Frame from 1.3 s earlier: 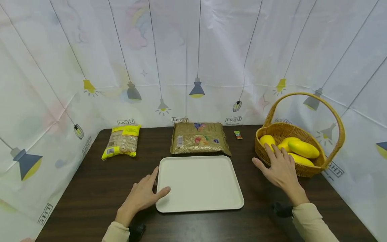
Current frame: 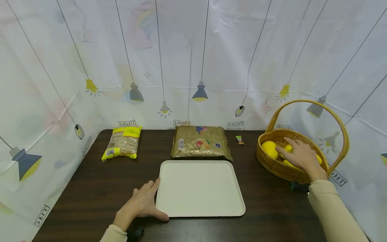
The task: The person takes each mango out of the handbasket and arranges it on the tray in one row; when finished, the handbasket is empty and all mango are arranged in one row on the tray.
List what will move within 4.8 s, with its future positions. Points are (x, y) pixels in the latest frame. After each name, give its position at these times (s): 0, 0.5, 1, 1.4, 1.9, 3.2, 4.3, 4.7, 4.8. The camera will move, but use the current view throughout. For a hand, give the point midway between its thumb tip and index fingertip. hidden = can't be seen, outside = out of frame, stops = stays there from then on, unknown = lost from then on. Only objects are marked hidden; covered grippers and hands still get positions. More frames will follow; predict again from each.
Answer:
yellow mango: (270, 149) (270, 149) (270, 149) (269, 148) (269, 148) (237, 154) (184, 172) (176, 171) (175, 171)
right hand: (284, 142) (276, 141) (271, 141) (270, 144) (270, 145) (241, 150) (188, 171) (180, 169) (179, 169)

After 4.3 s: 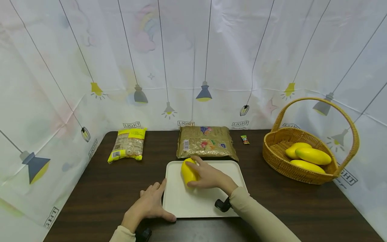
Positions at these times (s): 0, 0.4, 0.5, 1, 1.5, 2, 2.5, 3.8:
yellow mango: (189, 173) (182, 172) (180, 172) (177, 171) stops
right hand: (194, 171) (186, 170) (184, 170) (181, 169) (179, 169) (187, 164) (217, 157) (304, 145)

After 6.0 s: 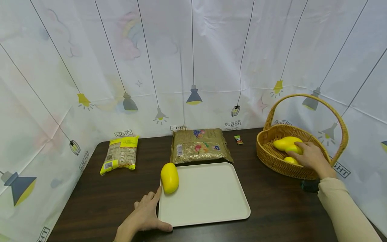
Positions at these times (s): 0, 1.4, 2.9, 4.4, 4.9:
yellow mango: (298, 149) (297, 148) (247, 149) (192, 176) (192, 176)
right hand: (296, 146) (297, 143) (250, 144) (196, 179) (196, 179)

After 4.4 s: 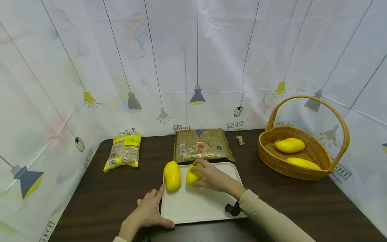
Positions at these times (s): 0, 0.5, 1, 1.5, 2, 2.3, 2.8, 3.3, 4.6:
right hand: (199, 177) (198, 177) (196, 177) (192, 176) (193, 176) (193, 176) (193, 176) (211, 166) (286, 146)

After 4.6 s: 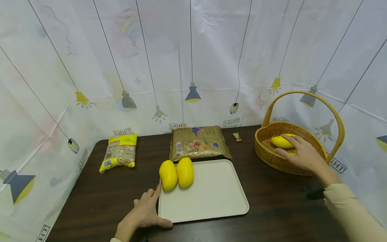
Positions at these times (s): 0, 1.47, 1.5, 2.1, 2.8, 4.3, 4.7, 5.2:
yellow mango: (292, 155) (293, 157) (293, 157) (292, 156) (291, 155) (274, 135) (256, 139) (229, 155)
right hand: (282, 142) (291, 146) (291, 147) (291, 150) (288, 150) (272, 131) (255, 134) (228, 152)

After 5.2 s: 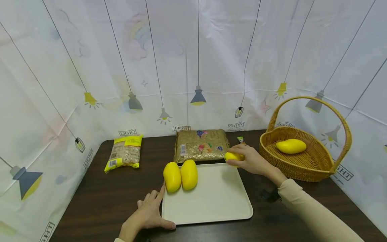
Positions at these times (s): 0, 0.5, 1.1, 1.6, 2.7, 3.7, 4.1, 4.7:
yellow mango: (234, 158) (219, 170) (214, 176) (216, 176) (210, 176) (206, 175) stops
right hand: (233, 155) (218, 168) (214, 174) (217, 172) (213, 173) stops

